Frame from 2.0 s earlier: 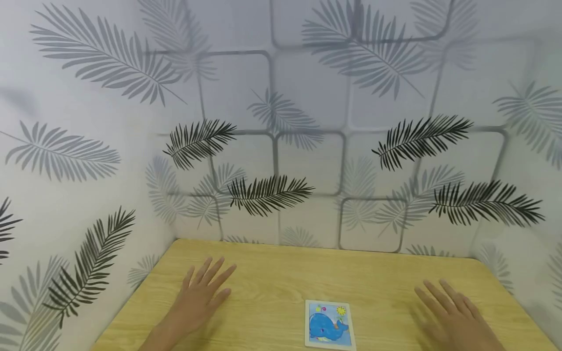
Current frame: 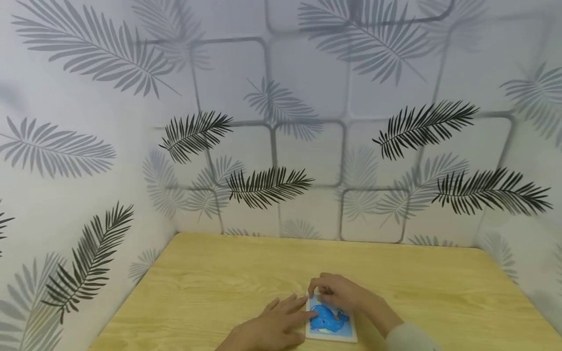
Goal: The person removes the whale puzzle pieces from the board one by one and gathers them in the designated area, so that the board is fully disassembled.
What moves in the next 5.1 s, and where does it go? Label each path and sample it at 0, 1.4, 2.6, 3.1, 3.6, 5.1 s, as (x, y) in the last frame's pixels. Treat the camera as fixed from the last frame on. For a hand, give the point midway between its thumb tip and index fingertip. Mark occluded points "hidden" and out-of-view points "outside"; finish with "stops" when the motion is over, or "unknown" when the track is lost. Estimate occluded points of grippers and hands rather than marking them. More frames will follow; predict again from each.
pale blue corner puzzle piece: (315, 302) (315, 301) (376, 302) stops
right hand: (312, 287) (314, 286) (367, 285) (367, 288) (351, 278) (325, 292)

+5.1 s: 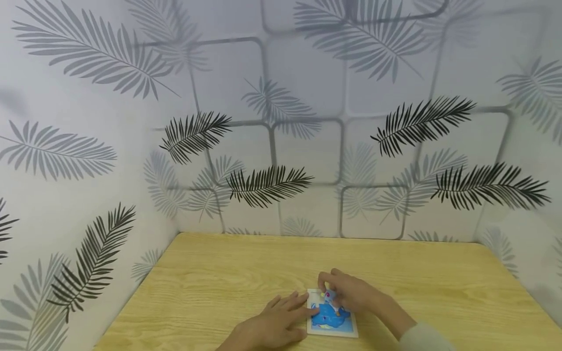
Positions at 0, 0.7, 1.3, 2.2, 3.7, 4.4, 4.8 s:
puzzle piece with pink spot: (329, 295) (338, 287) (377, 285) (395, 298) hidden hidden hidden
right hand: (325, 288) (334, 279) (369, 274) (387, 287) (347, 283) (334, 290) (336, 290)

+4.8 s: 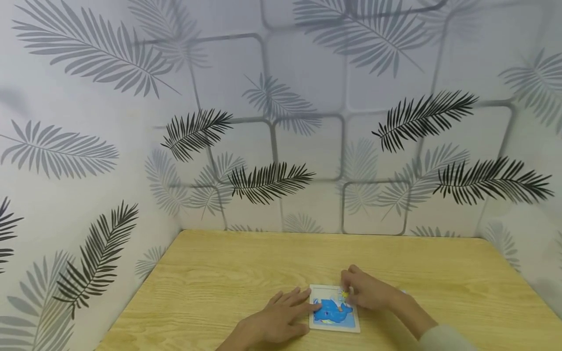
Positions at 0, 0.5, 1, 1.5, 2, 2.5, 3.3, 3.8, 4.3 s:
puzzle piece with yellow sun: (345, 294) (345, 295) (344, 294) (345, 293) (360, 288) (399, 288) (420, 295) (421, 297) hidden
right hand: (338, 286) (337, 286) (337, 286) (337, 285) (350, 281) (386, 276) (405, 283) (403, 277) (360, 278)

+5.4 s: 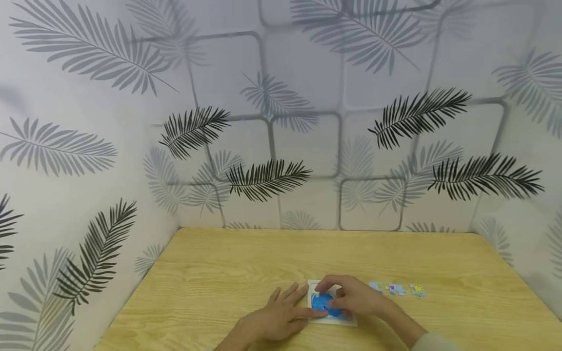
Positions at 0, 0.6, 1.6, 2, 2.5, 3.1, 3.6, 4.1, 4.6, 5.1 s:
blue whale-head puzzle piece: (318, 302) (321, 299) (350, 294) (375, 299) (376, 304) stops
right hand: (320, 288) (318, 285) (347, 277) (368, 284) (368, 290) (356, 286) (327, 288) (325, 290) (326, 290) (324, 286)

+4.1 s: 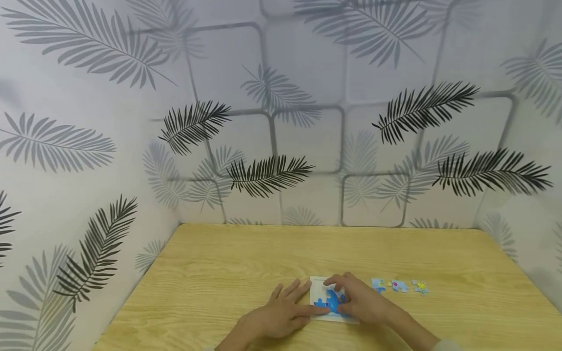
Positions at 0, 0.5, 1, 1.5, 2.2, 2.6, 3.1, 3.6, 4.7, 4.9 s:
blue whale-body puzzle piece: (333, 297) (334, 296) (333, 294) (335, 294) (336, 297) (362, 289) (400, 301) (406, 305) hidden hidden
right hand: (327, 287) (328, 287) (326, 283) (329, 281) (328, 279) (353, 273) (389, 284) (393, 289) (355, 281) (348, 284)

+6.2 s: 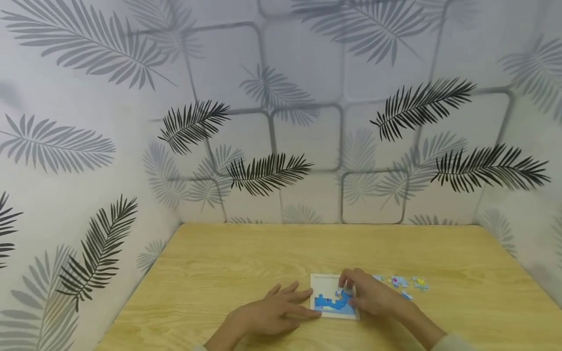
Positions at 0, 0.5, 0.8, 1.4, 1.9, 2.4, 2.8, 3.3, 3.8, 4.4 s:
blue whale-tail puzzle piece: (346, 293) (344, 290) (345, 290) (398, 286) (430, 303) stops
right hand: (340, 287) (338, 282) (342, 277) (389, 276) (420, 290) (416, 288) (396, 277) (354, 277) (330, 285) (317, 290)

